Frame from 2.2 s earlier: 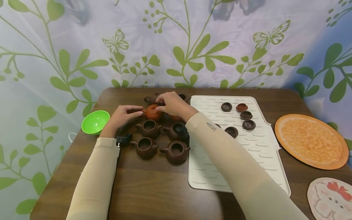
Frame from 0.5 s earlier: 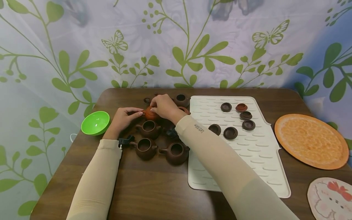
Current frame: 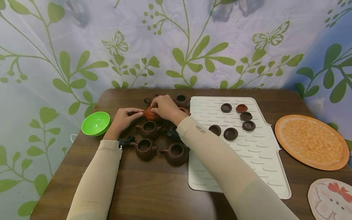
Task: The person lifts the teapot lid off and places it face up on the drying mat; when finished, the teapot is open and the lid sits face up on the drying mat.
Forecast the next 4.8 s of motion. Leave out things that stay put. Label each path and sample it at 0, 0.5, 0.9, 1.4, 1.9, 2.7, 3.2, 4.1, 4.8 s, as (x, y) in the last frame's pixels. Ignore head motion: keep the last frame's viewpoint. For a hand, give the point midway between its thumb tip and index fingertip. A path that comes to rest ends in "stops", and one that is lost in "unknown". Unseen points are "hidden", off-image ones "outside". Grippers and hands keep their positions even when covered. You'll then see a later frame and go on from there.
orange-red clay teapot lid: (151, 111) (151, 110) (153, 109) (163, 106) (176, 101) (202, 98) (210, 104) (212, 115) (211, 116)
right hand: (153, 109) (153, 107) (155, 106) (166, 103) (178, 94) (201, 98) (210, 105) (212, 115) (212, 112)

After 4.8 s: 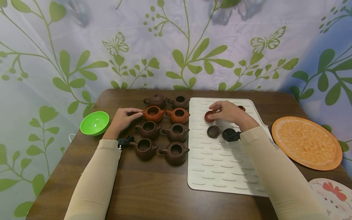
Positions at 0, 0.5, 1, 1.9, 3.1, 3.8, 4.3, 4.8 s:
left hand: (144, 113) (145, 113) (145, 113) (144, 104) (147, 98) stops
right hand: (212, 113) (211, 112) (208, 111) (186, 100) (159, 97) (157, 95) stops

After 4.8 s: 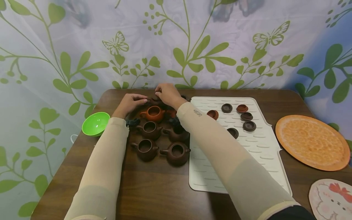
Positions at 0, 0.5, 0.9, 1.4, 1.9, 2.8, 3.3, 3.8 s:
dark brown clay teapot lid: (156, 96) (162, 94) (169, 94) (178, 95) (186, 95) (211, 93) (209, 100) (204, 104)
right hand: (157, 93) (163, 92) (170, 91) (176, 88) (187, 91) (210, 94) (211, 100) (206, 104)

